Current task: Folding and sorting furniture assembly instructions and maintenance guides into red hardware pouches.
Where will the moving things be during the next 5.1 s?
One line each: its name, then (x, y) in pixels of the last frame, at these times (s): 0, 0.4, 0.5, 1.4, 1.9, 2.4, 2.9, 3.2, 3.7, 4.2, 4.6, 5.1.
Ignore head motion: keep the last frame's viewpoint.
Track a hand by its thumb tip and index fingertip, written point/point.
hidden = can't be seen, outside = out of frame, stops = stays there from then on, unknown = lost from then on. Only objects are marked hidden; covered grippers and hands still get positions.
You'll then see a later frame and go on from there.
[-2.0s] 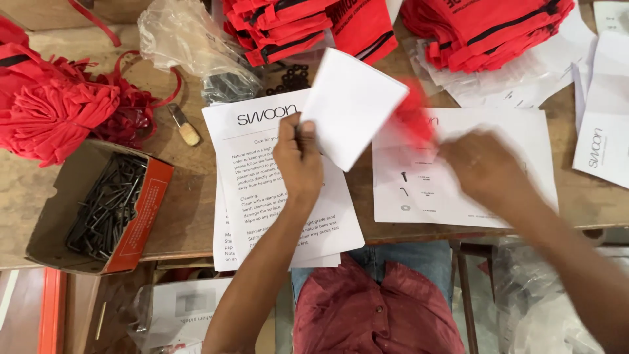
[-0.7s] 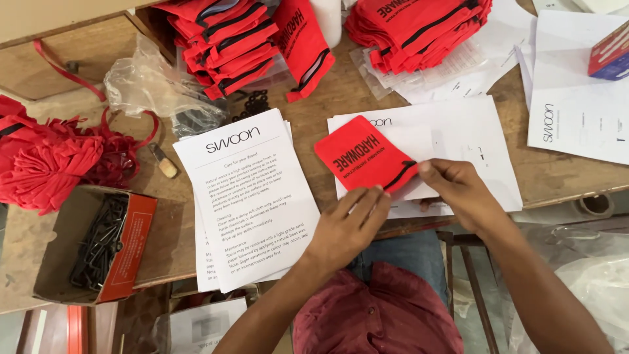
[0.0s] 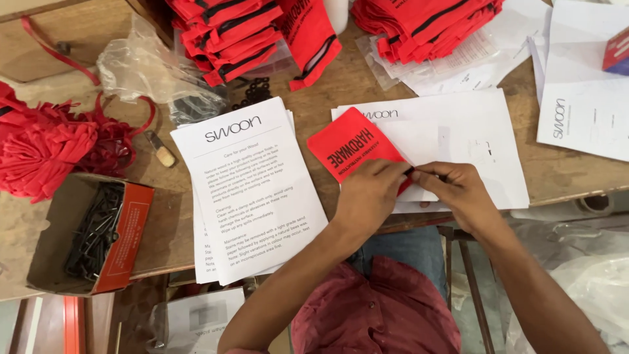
folded white instruction sheet: (415, 149) (415, 149) (415, 149) (415, 149) (419, 127) (436, 200) (433, 202) (418, 211) (408, 211) (407, 213) (404, 215) (398, 224)
red hardware zip pouch: (356, 149) (355, 148) (356, 146) (375, 146) (354, 154) (352, 152) (355, 152) (355, 150) (351, 147) (352, 138) (360, 142) (364, 139)
left hand: (397, 180)/(405, 166) (405, 177)/(399, 160) (408, 174)/(401, 155) (394, 194)/(377, 172) (379, 190)/(370, 174) (379, 180)/(372, 182) (378, 176)/(367, 180) (378, 180)/(371, 181) (389, 173)/(385, 172) (398, 165)/(398, 159) (396, 173)/(397, 165) (399, 183)/(397, 176)
right hand: (419, 176)/(408, 173) (419, 174)/(411, 172) (417, 177)/(409, 173) (434, 156)/(426, 158) (426, 156)/(433, 149) (459, 224)/(476, 189) (448, 230)/(465, 192) (432, 233)/(443, 196) (426, 220)/(431, 190) (418, 221)/(417, 191) (412, 223)/(414, 189) (420, 210)/(410, 202)

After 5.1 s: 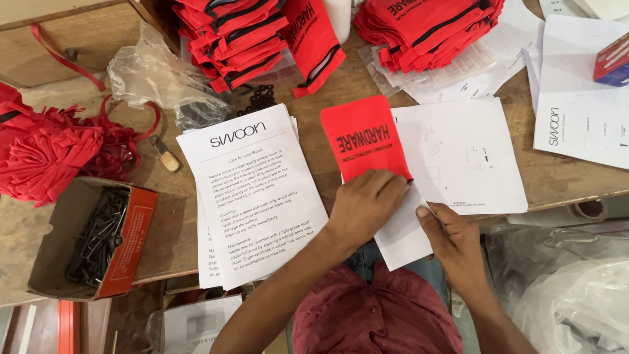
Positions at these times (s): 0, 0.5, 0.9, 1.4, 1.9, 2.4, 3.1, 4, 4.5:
folded white instruction sheet: (405, 224) (412, 222) (429, 216) (425, 219) (415, 216) (430, 202) (429, 197) hidden hidden
red hardware zip pouch: (366, 144) (381, 137) (383, 143) (375, 149) (362, 142) (380, 155) (389, 158) (393, 152) (309, 43)
left hand: (400, 187)/(398, 180) (374, 153)/(342, 130) (392, 179)/(378, 158) (410, 187)/(397, 161) (400, 181)/(391, 161) (418, 188)/(409, 174) (406, 183)/(396, 164) (386, 193)/(390, 184) (348, 214)/(350, 197)
right hand: (420, 213)/(410, 206) (440, 206)/(430, 198) (448, 196)/(444, 191) (445, 195)/(439, 196) (436, 201)/(434, 196) (434, 205)/(434, 201) (425, 209)/(446, 168) (424, 184)/(420, 174) (326, 53)/(321, 39)

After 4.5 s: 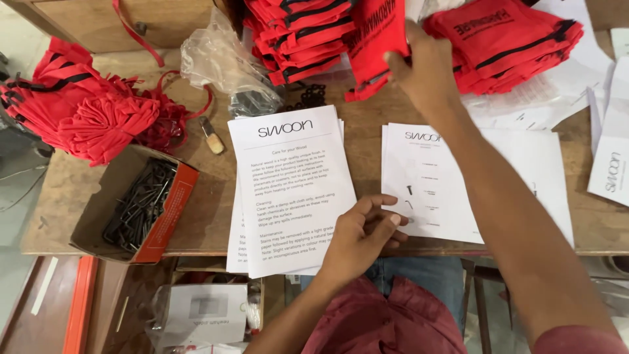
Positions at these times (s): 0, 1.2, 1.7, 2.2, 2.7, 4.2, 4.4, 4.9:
red hardware zip pouch: (378, 39) (376, 70) stops
white assembly instruction sheets: (477, 185) (477, 185) (479, 179) (476, 180) (474, 180) (387, 169) (372, 182) (387, 187)
left hand: (392, 217)/(392, 201) (368, 258)/(365, 223) (374, 256)/(370, 221) (367, 247)/(367, 222) (357, 236)/(345, 211) (368, 271)/(383, 270) (361, 265)/(372, 258) (330, 234)/(301, 217)
right hand: (394, 52)/(392, 37) (395, 238)/(392, 202) (394, 216)/(394, 200) (412, 201)/(410, 196) (415, 198)/(413, 198) (378, 234)/(371, 232) (375, 245)/(365, 240) (405, 242)/(380, 220)

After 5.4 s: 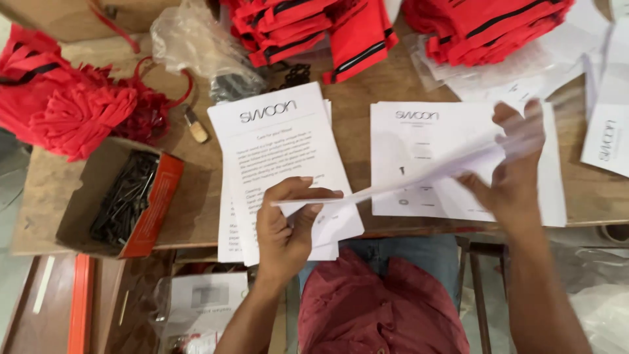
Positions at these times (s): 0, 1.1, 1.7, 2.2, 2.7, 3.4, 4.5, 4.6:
white assembly instruction sheets: (413, 179) (419, 165) (412, 160) (370, 177) (369, 176) (369, 178) (378, 177) (381, 183)
left hand: (318, 202)/(306, 179) (318, 142)/(305, 133) (315, 151)/(316, 141) (318, 153)/(316, 135) (318, 150)/(318, 139) (317, 150)/(317, 142) (317, 147)/(319, 141) (323, 145)/(325, 139)
right hand: (450, 174)/(519, 110) (505, 137)/(513, 120) (504, 141)/(520, 115) (411, 224)/(377, 199) (403, 225)/(371, 204) (374, 194)/(374, 159) (437, 188)/(438, 173) (425, 174)/(426, 159)

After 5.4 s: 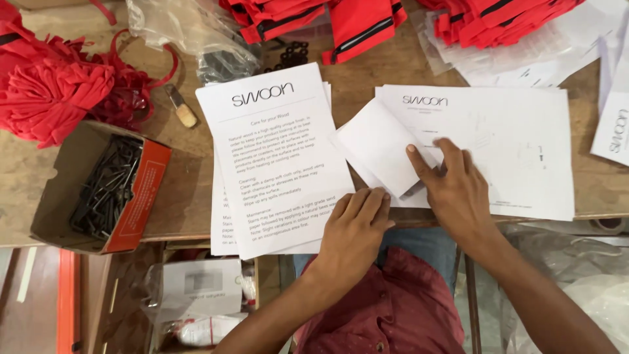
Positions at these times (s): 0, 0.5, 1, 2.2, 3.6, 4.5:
white assembly instruction sheets: (385, 149) (378, 148) (379, 148) (379, 135) (404, 99) (466, 96)
red hardware zip pouch: (501, 8) hidden hidden hidden outside (385, 139)
left hand: (390, 226)/(384, 198) (389, 223)/(380, 201) (390, 220)/(389, 195) (390, 172)/(420, 144) (352, 96)/(352, 97) (392, 108)/(389, 101)
right hand: (437, 178)/(412, 148) (428, 183)/(389, 159) (427, 185)/(387, 162) (451, 190)/(429, 157) (497, 28)/(491, 14) (485, 157)/(492, 111)

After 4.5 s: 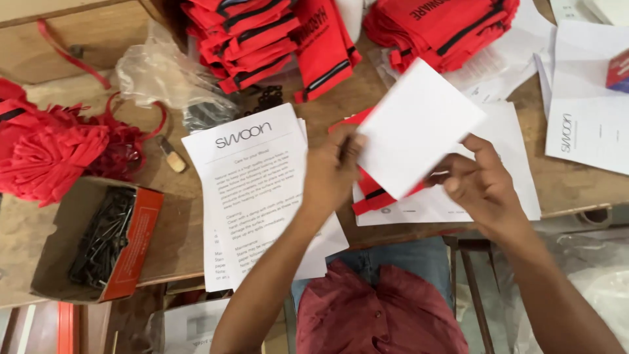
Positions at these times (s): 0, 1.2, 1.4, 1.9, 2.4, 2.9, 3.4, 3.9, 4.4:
white assembly instruction sheets: (418, 128) (420, 156) (420, 156) (420, 156) (468, 185) (443, 206) (421, 210) (415, 213) (418, 219)
red hardware zip pouch: (362, 167) (374, 151) (366, 158) (374, 162) (366, 154) (362, 154) (354, 156) (358, 145) (379, 140)
left hand: (364, 140)/(362, 134) (412, 183)/(404, 177) (402, 183)/(400, 176) (375, 200)/(368, 188) (379, 181)/(372, 183) (381, 180)/(375, 183) (391, 182)/(385, 180) (403, 163)/(404, 159) (400, 186)/(413, 173)
right hand: (448, 177)/(450, 136) (413, 201)/(412, 192) (412, 199)/(408, 195) (423, 175)/(420, 179) (483, 206)/(504, 188) (461, 225)/(468, 206) (434, 224)/(435, 205) (426, 226)/(421, 208) (423, 219)/(424, 198)

